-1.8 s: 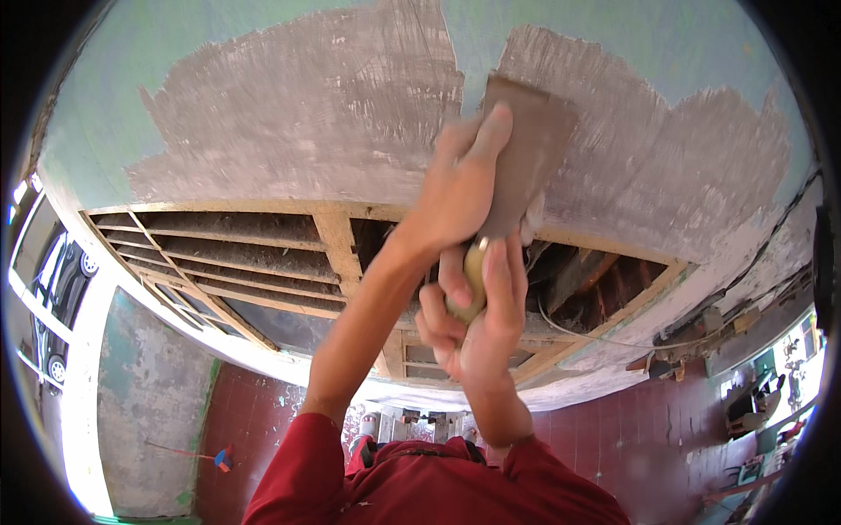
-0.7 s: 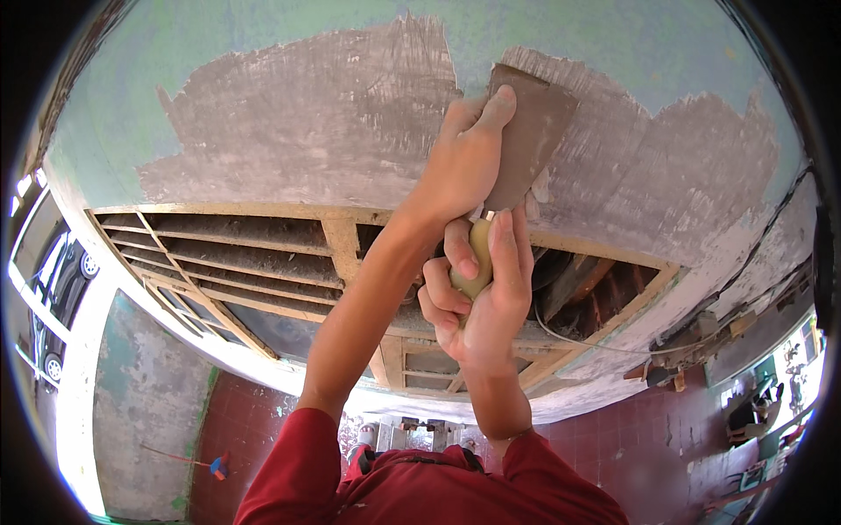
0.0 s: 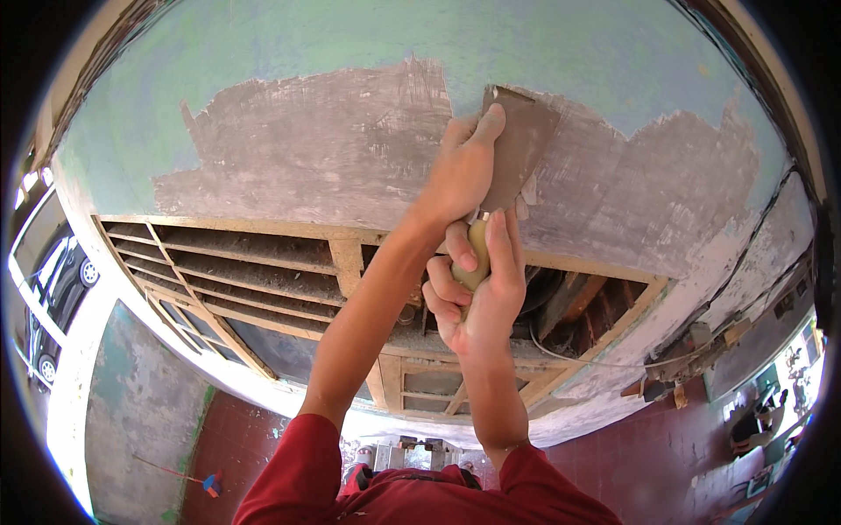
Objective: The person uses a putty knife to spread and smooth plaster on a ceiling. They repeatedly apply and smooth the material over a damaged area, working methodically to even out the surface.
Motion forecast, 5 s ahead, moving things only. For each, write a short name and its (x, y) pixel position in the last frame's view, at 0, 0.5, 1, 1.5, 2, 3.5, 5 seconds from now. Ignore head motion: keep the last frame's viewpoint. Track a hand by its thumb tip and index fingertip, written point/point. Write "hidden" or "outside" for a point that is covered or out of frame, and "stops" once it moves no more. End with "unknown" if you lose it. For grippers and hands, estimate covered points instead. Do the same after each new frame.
wide metal putty knife with yellowish handle: (503, 181) (505, 198) (516, 173) (515, 194) (479, 257) (479, 258) (491, 221)
left hand: (497, 111)/(506, 140) (505, 120)/(514, 142) (505, 99)/(510, 126) (517, 114)/(511, 135) (472, 190)/(483, 218) (470, 205)/(487, 238) (475, 170)/(490, 192)
right hand: (500, 213)/(473, 198) (507, 221)/(480, 206) (517, 204)/(489, 191) (522, 216)/(493, 202) (481, 294)/(459, 267) (474, 302)/(455, 269) (481, 275)/(451, 250)

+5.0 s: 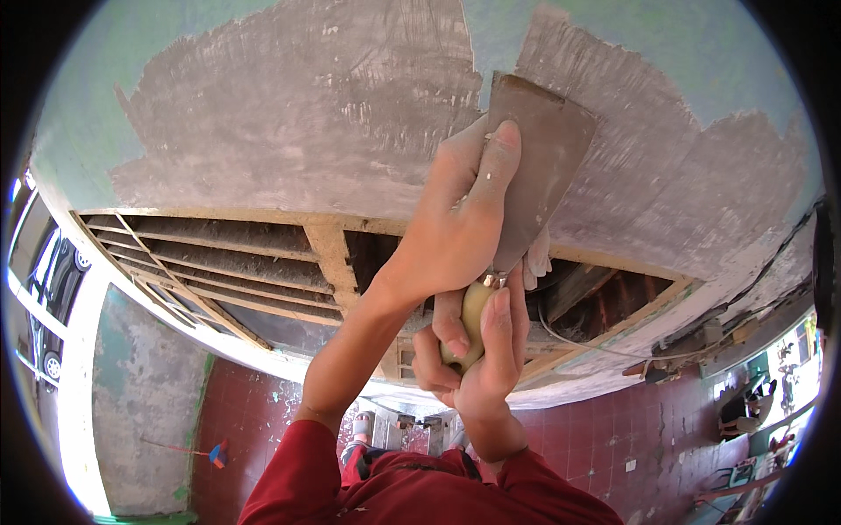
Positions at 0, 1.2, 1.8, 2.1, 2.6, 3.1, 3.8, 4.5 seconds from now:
wide metal putty knife with yellowish handle: (519, 217) (499, 268) (524, 267) (462, 282) (445, 239) (445, 229) (438, 228) (437, 214)
left hand: (502, 143)/(518, 172) (494, 182)/(509, 195) (409, 214)/(451, 194) (320, 325)/(314, 264) (591, 279)/(605, 268) (548, 266)/(564, 252) (507, 265)/(501, 253) (509, 254)/(513, 229)
right hand: (502, 292)/(461, 249) (495, 322)/(459, 269) (523, 347)/(467, 316) (485, 347)/(479, 313) (429, 313)/(431, 279) (448, 311)/(413, 272) (447, 314)/(410, 283) (445, 298)/(402, 281)

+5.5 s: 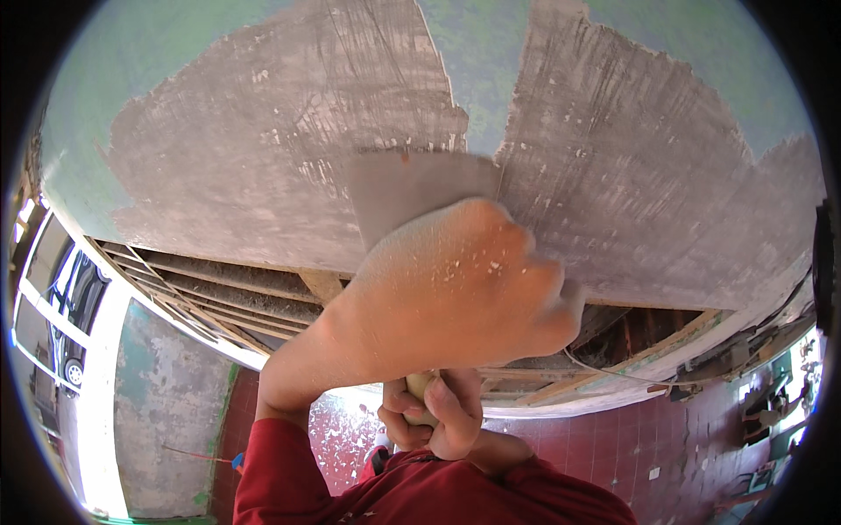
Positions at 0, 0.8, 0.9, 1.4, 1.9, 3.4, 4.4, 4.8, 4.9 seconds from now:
wide metal putty knife with yellowish handle: (424, 278) (424, 264) (422, 277) (429, 292) (418, 301) (421, 280) (414, 296) (414, 305) (414, 320)
left hand: (509, 313)/(519, 290) (532, 294)/(523, 282) (523, 302)/(518, 291) (459, 360)/(484, 344) (430, 263)/(462, 216) (453, 199)/(491, 163) (430, 212)/(467, 166) (422, 225)/(457, 179) (420, 225)/(457, 179)
right hand: (439, 381)/(390, 336) (450, 371)/(390, 345) (449, 376)/(396, 356) (450, 384)/(404, 346) (435, 386)/(403, 310) (439, 375)/(397, 295) (439, 370)/(393, 296) (441, 372)/(390, 302) (439, 377)/(389, 306)

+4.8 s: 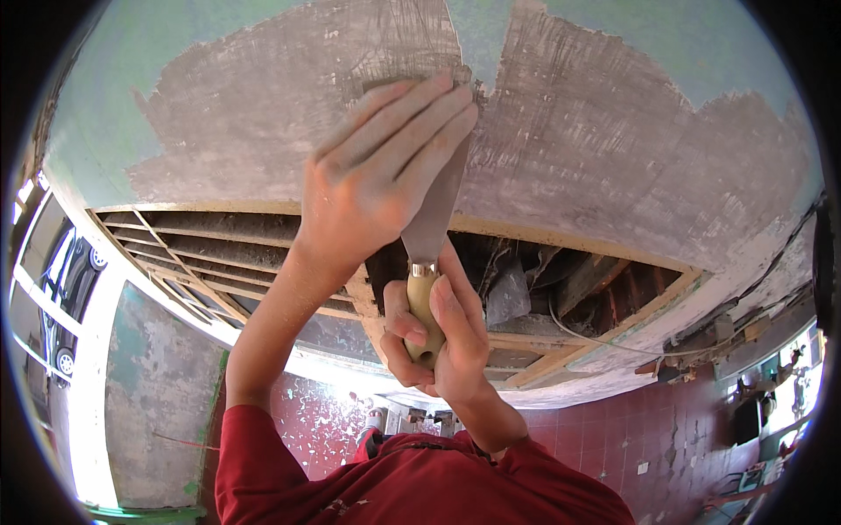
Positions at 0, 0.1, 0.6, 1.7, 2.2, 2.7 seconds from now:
wide metal putty knife with yellowish handle: (424, 217) (424, 230) (417, 201) (429, 236) (438, 202) (438, 232)
left hand: (431, 156)/(460, 119) (430, 157)/(460, 119) (426, 138)/(459, 101) (441, 158)/(470, 123) (453, 135)/(483, 103) (448, 156)/(480, 124)
right hand: (447, 271)/(402, 221) (445, 276)/(402, 224) (445, 258)/(396, 208) (455, 282)/(438, 212) (462, 274)/(449, 194) (464, 290)/(451, 209)

